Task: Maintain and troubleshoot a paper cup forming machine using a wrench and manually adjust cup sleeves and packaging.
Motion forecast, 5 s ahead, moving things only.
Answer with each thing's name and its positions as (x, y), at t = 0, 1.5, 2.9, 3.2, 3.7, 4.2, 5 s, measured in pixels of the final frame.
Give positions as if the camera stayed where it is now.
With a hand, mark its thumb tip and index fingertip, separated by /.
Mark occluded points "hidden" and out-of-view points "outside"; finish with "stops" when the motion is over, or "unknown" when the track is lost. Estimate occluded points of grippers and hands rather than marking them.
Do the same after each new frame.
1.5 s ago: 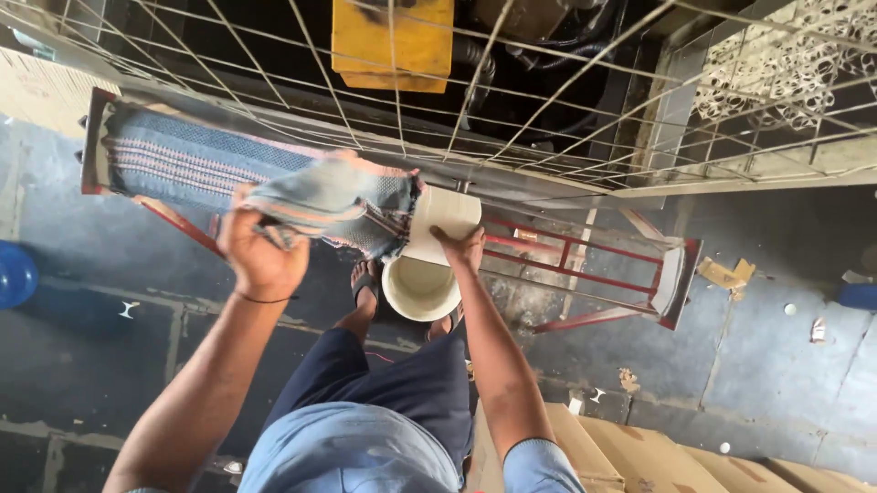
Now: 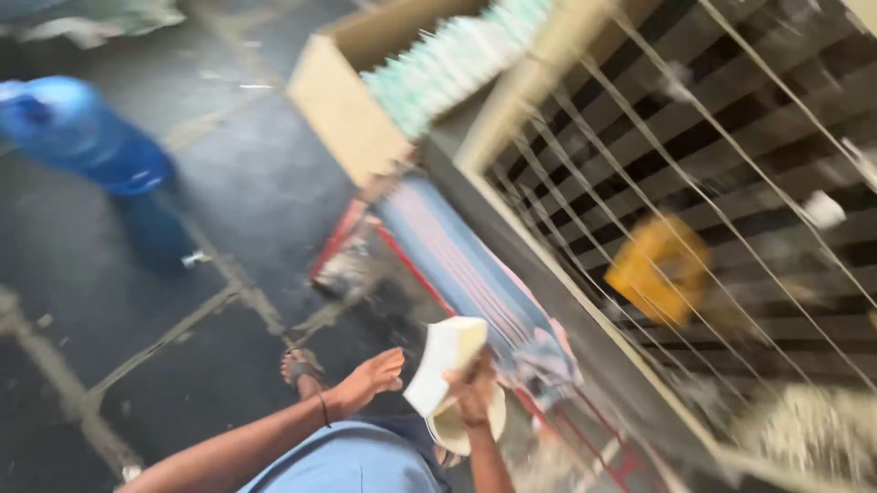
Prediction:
stack of white curved paper cup blanks: (447, 363) (245, 185) outside outside outside outside outside
left hand: (396, 379)/(404, 351) (314, 161)/(334, 139) outside outside outside outside outside
right hand: (454, 369)/(482, 341) (279, 154)/(261, 175) outside outside outside outside outside

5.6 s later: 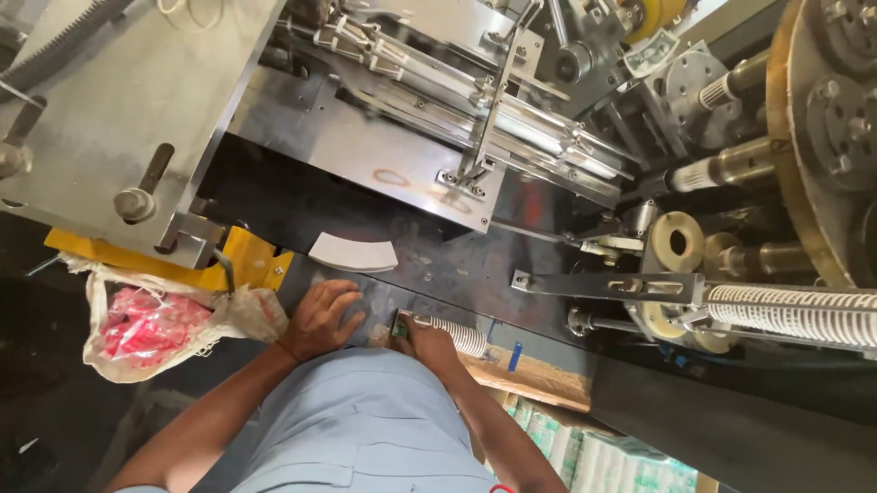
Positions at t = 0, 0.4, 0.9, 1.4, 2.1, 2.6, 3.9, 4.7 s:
left hand: (360, 316)/(357, 296) (363, 313)/(360, 297) (356, 313)/(355, 306) (356, 315)/(354, 309) (364, 279)/(360, 276) (396, 142)/(373, 119) (402, 130)/(384, 108) (369, 132)/(360, 119)
right hand: (402, 340)/(408, 316) (419, 322)/(424, 306) (418, 323)/(424, 306) (418, 323)/(424, 307) (485, 269)/(491, 263) (525, 209)/(543, 195) (528, 212)/(542, 193) (495, 169)/(498, 159)

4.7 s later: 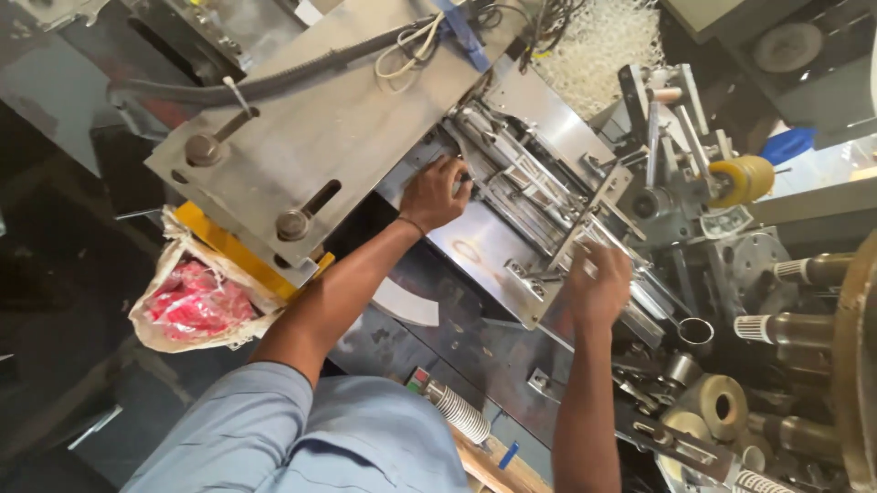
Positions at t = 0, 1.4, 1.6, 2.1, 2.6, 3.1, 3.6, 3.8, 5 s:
brown and white paper cup: hidden hidden hidden hidden hidden (649, 298) (644, 299) (637, 300) (423, 327)
left hand: (468, 183)/(462, 169) (454, 187)/(447, 187) (452, 186)/(446, 186) (450, 182)/(446, 181) (451, 181)/(446, 180) (448, 180)/(443, 180) (446, 182)/(442, 181) (446, 183)/(441, 182) (428, 336)/(437, 309)
right hand: (576, 250)/(581, 242) (554, 266)/(553, 243) (556, 262)/(549, 231) (557, 257)/(552, 232) (593, 302)/(604, 263) (627, 311)/(665, 325) (660, 314)/(670, 314) (661, 307)/(649, 316) (629, 291)/(657, 303)

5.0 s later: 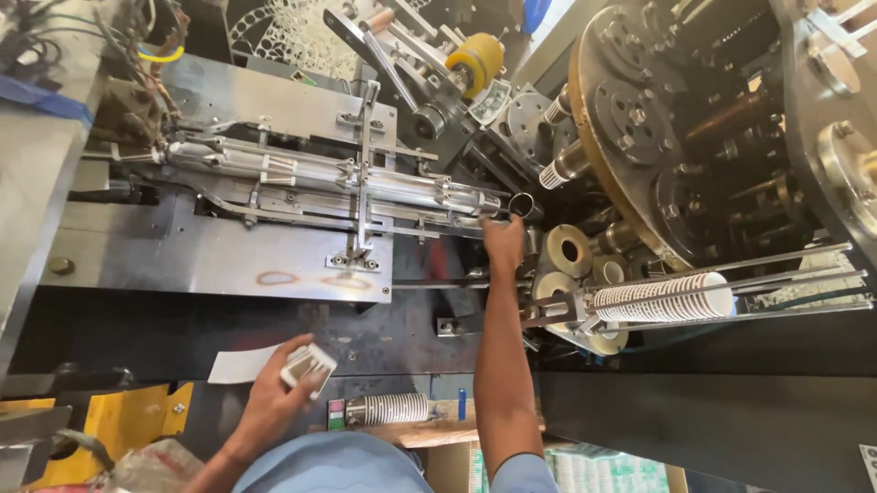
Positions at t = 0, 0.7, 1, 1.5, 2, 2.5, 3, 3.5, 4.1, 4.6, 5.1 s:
brown and white paper cup: (308, 368) (284, 390) (307, 378) (341, 370) (326, 396) (360, 368) (382, 336) stops
brown and white paper cup: (467, 201) (508, 225) (452, 294) (379, 368) (358, 393) (357, 362) (383, 335) stops
left hand: (318, 374)/(315, 342) (294, 394)/(290, 363) (306, 373)/(313, 353) (344, 378)/(346, 354) (323, 390)/(328, 371) (312, 392)/(310, 366) (291, 427)/(296, 412) outside (219, 242)/(192, 205) (225, 220)/(193, 190) (226, 214)/(195, 186)
right hand: (486, 215)/(515, 211) (497, 224)/(505, 238) (448, 298)/(469, 289) (377, 375)/(379, 350) (351, 399)/(358, 371) (352, 378)/(369, 351) (384, 358)/(410, 332) (348, 346)/(357, 337) (393, 249)/(397, 246) (400, 252)/(401, 248) (397, 246)/(397, 240)

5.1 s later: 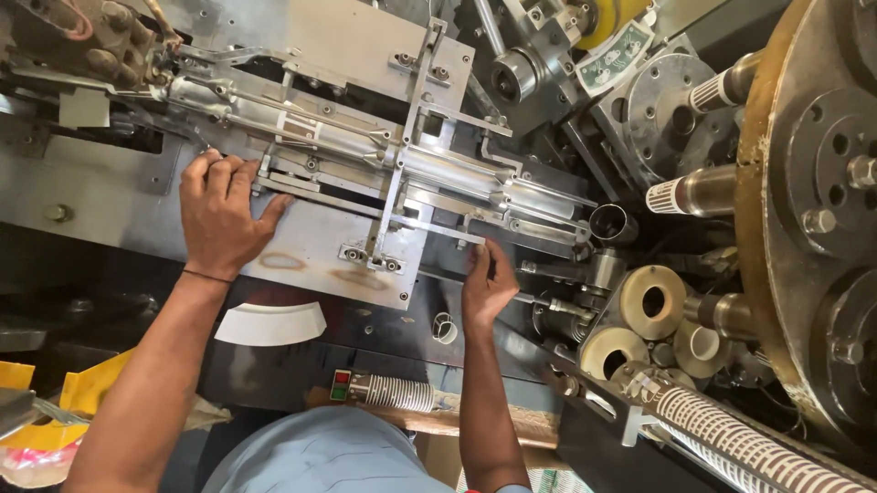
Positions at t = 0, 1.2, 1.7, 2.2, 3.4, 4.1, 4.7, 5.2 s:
steel open-ended wrench: hidden hidden hidden outside (555, 297) (534, 257) stops
left hand: (290, 198)/(255, 163) outside outside outside (492, 232)/(488, 222) (522, 231)/(504, 232) stops

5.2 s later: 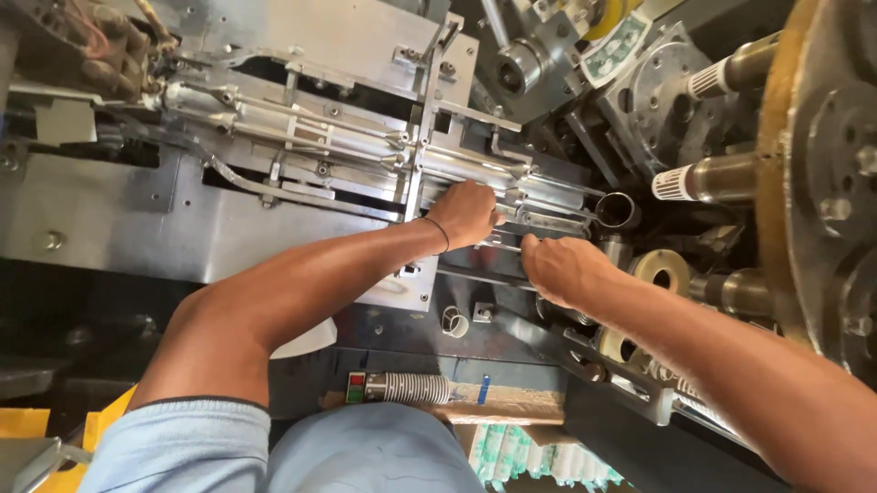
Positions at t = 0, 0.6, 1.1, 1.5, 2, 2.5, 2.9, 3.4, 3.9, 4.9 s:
steel open-ended wrench: (514, 248) (491, 246) (515, 290) (512, 270) (503, 248) (521, 252) (535, 248) (531, 219) stops
left hand: (502, 220)/(482, 218) (501, 217)/(481, 213) (499, 209)/(481, 203) (503, 203)/(482, 200) (498, 205)/(476, 205) (500, 205)/(477, 207) (498, 205)/(476, 210) (493, 205)/(471, 209) (477, 208)/(470, 205) (479, 211)/(466, 196)
right hand: (540, 264)/(545, 253) (534, 287)/(531, 282) (537, 298)/(539, 290) (485, 263)/(471, 266) (476, 235)/(469, 240) (507, 254)/(502, 246) (504, 233)/(507, 231) (503, 201)/(497, 207) (507, 202)/(502, 201) (506, 201)/(500, 200)

